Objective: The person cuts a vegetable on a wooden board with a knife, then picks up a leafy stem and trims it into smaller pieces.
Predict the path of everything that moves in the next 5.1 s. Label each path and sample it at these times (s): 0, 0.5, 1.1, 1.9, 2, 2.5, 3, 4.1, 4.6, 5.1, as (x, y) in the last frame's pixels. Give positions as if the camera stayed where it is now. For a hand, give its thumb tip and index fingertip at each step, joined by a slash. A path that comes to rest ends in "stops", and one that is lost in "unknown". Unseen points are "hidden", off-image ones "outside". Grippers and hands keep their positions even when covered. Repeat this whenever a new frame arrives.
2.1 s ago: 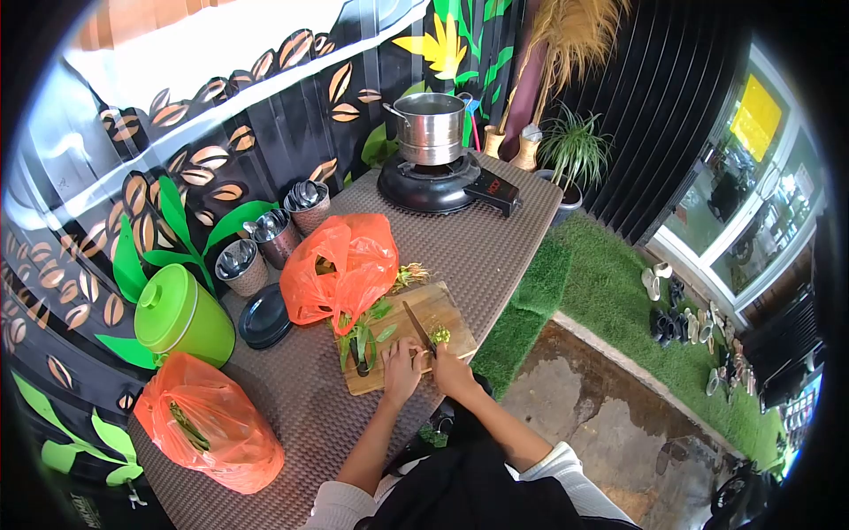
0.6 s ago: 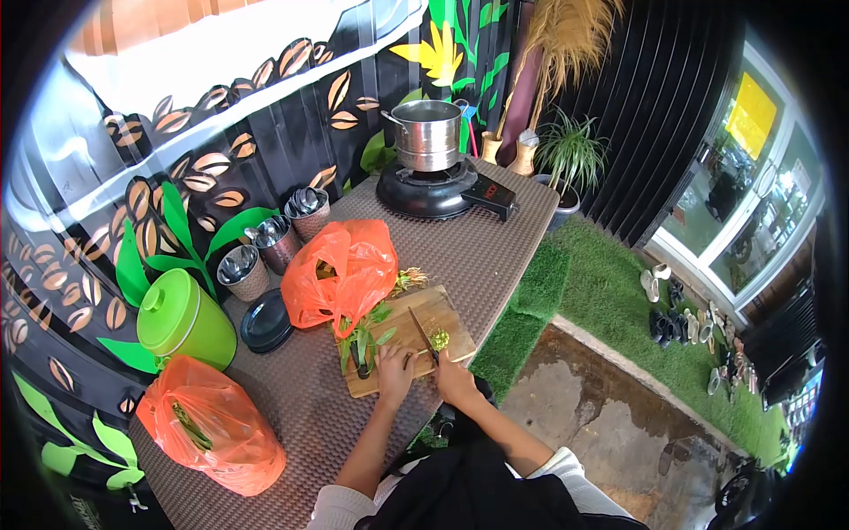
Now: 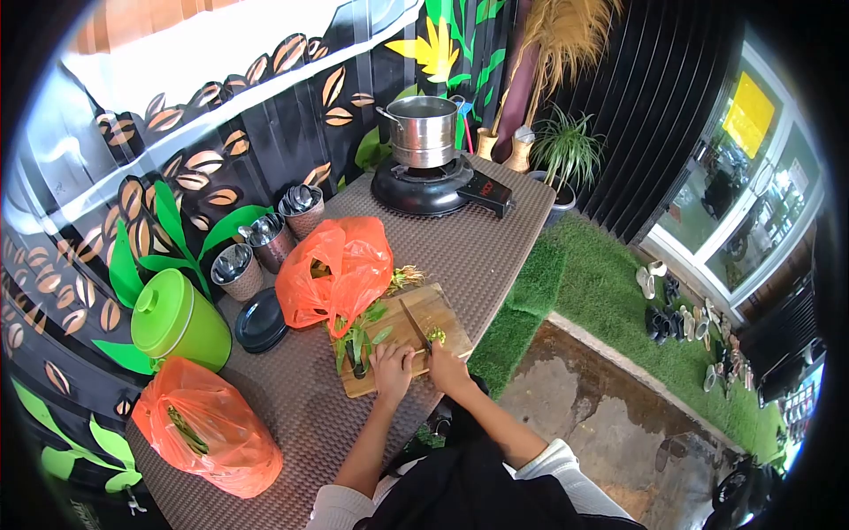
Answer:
right hand: (433, 355)/(440, 347) (431, 357)/(438, 349) (426, 366)/(435, 361) (422, 370)/(431, 359) (421, 371)/(431, 360) (433, 369)/(445, 357) (435, 366)/(447, 354) (431, 360)/(439, 353) stops

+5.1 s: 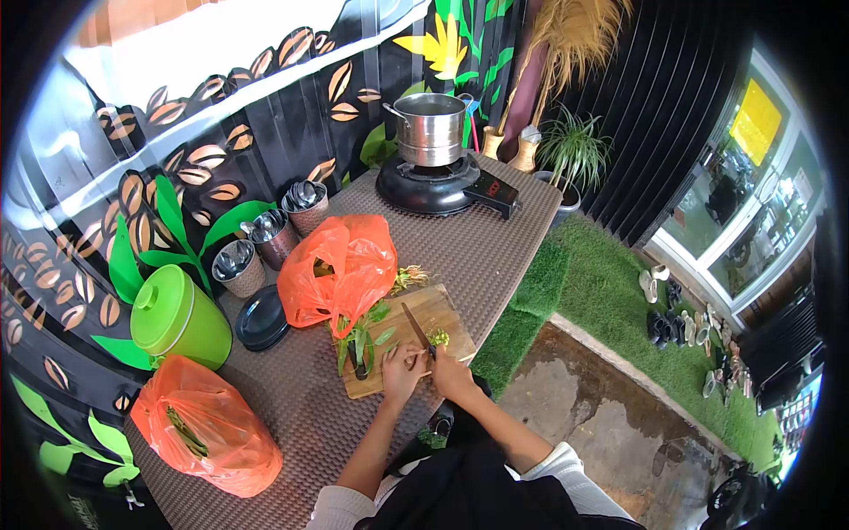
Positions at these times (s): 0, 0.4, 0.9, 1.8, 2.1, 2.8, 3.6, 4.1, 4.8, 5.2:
kitchen knife with black handle: (419, 333) (419, 333) (418, 337) (423, 339) (420, 342) (419, 344) (415, 355) (436, 325) (411, 355) (416, 340)
long leafy green stem: (359, 339) (359, 339) (359, 339) (359, 339) (356, 334) (371, 327) (378, 328) (386, 348) (403, 344) (424, 346)
left hand: (422, 351)/(416, 351) (418, 349)/(411, 344) (418, 352)/(411, 347) (391, 352)/(391, 341) (355, 347)/(354, 339) (385, 335)/(386, 330) (349, 314)/(344, 309) (346, 305)/(338, 297) (377, 312)/(375, 308) (386, 310)/(393, 306)
right hand: (434, 361)/(442, 353) (433, 364)/(442, 357) (431, 369)/(439, 362) (432, 368)/(443, 361) (430, 372)/(441, 364) (431, 373)/(442, 366) (423, 379)/(428, 378) (449, 359)/(447, 355) (431, 371)/(428, 358) (444, 366)/(436, 356)

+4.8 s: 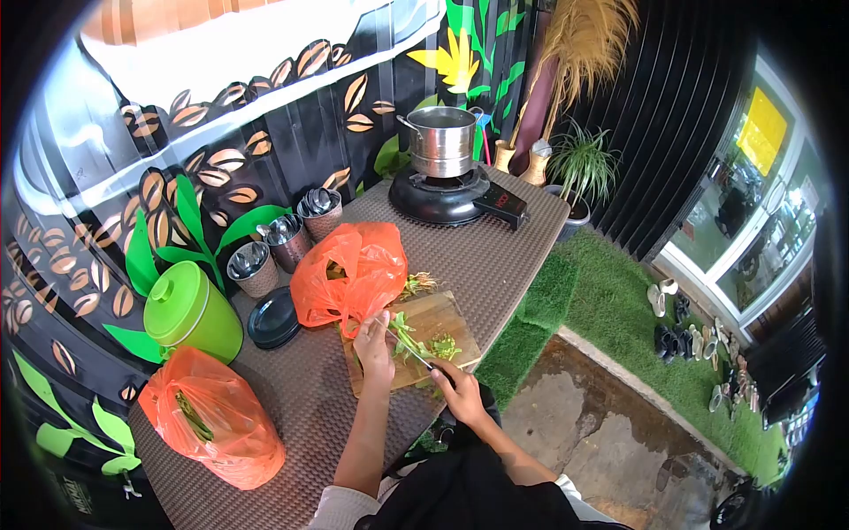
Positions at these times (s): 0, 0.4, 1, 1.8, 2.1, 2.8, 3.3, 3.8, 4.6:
kitchen knife with black handle: (417, 354) (422, 340) (441, 340) (414, 338) (423, 332) (395, 332) (377, 306) (422, 302) (405, 323)
long leafy green stem: (410, 344) (430, 347) (458, 345) (439, 384) (438, 384) (418, 386) (404, 362) (405, 360) (426, 368)
left hand: (385, 312)/(384, 309) (394, 311)/(402, 308) (426, 321)/(431, 312) (425, 328)/(431, 321) (424, 332)/(426, 321) (401, 330)/(404, 322) (376, 325)/(379, 317) (387, 320)/(392, 314) (417, 326)/(425, 317)
right hand: (435, 370)/(433, 357) (448, 366)/(441, 356) (460, 362)/(464, 345) (444, 368)/(444, 338) (441, 365)/(443, 341) (419, 357)/(418, 335) (406, 317)/(403, 333) (439, 320)/(430, 322) (436, 345)/(434, 322)

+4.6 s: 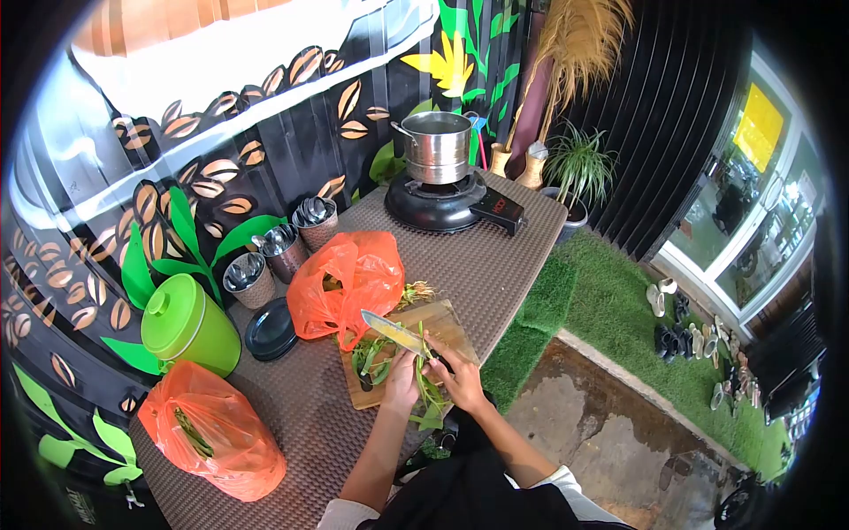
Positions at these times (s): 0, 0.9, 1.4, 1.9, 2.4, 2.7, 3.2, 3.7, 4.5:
kitchen knife with black handle: (402, 337) (409, 269) (421, 298) (423, 339) (422, 341) (421, 344) (386, 342) (380, 328) (419, 358)
long leafy green stem: (424, 380) (415, 364) (418, 357) (443, 380) (437, 381) (435, 382) (404, 384) (398, 377) (434, 372)
left hand: (414, 338)/(423, 329) (391, 329)/(399, 320) (399, 324)/(403, 317) (420, 340)/(432, 333) (429, 346)/(436, 341) (429, 349)/(436, 343) (401, 346)/(407, 342) (376, 335)/(383, 331) (399, 335)/(403, 336)
right hand: (434, 358)/(432, 335) (419, 280)/(417, 293) (445, 320)/(434, 326) (448, 365)/(448, 352) (450, 366)/(444, 344) (447, 366)/(440, 346) (416, 364)/(415, 343) (398, 335)/(401, 351) (444, 369)/(436, 356)

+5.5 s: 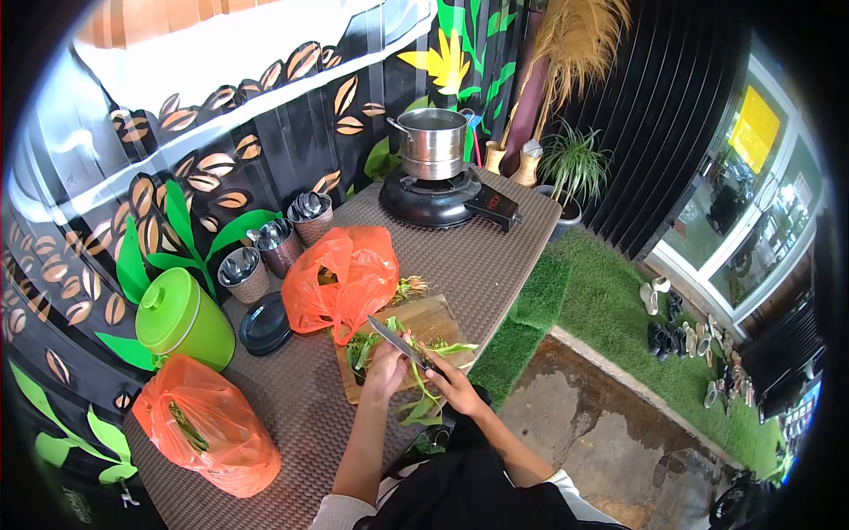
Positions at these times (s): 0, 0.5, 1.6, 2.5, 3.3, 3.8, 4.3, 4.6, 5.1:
kitchen knife with black handle: (403, 346) (404, 339) (412, 331) (362, 320) (429, 336) (449, 329) (461, 328) (464, 326) (433, 326)
long leafy green stem: (421, 379) (426, 384) (430, 382) (398, 354) (428, 361) (450, 347) (460, 336) (456, 336) (424, 334)
left hand: (404, 334)/(406, 328) (407, 337)/(410, 329) (424, 340)/(428, 330) (387, 319)/(390, 313) (411, 314)/(403, 311) (442, 330)/(441, 321) (448, 334)/(455, 329) (457, 340)/(457, 332) (428, 338)/(425, 331)
right hand: (427, 371)/(425, 347) (423, 367)/(423, 344) (435, 359)/(441, 334) (396, 327)/(396, 344) (457, 363)/(450, 359) (463, 360)/(458, 343) (474, 358)/(468, 346) (475, 357)/(471, 342) (440, 341)/(439, 329)

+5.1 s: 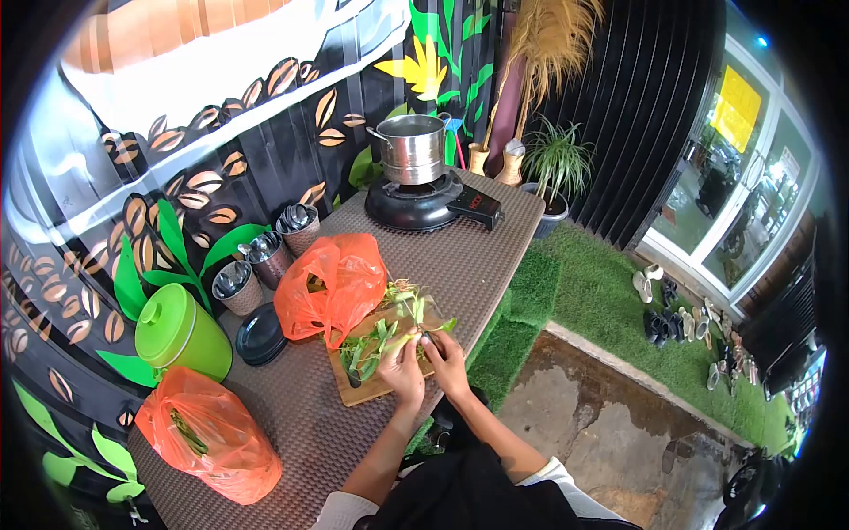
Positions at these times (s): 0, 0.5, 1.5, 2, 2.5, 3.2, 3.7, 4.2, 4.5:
kitchen knife with black handle: (418, 323) (366, 324) (420, 306) (400, 306) (374, 324) (426, 310) (418, 306) (408, 310) (387, 309)
long leafy green stem: (410, 331) (347, 321) (391, 331) (386, 338) (374, 333) (401, 327) (401, 327) (398, 330) (384, 330)
left hand: (414, 334)/(410, 328) (335, 329)/(332, 325) (376, 330)/(377, 330) (377, 336)/(375, 335) (359, 334)/(358, 330) (381, 335)/(397, 332) (391, 329)/(402, 327) (399, 323)/(398, 320) (385, 330)/(384, 333)
right hand: (426, 337)/(424, 326) (387, 335)/(386, 352) (431, 331)/(426, 311) (420, 336)/(426, 328) (401, 342)/(405, 356) (428, 340)/(419, 326) (425, 336)/(421, 318) (425, 339)/(422, 325) (405, 341)/(409, 321)

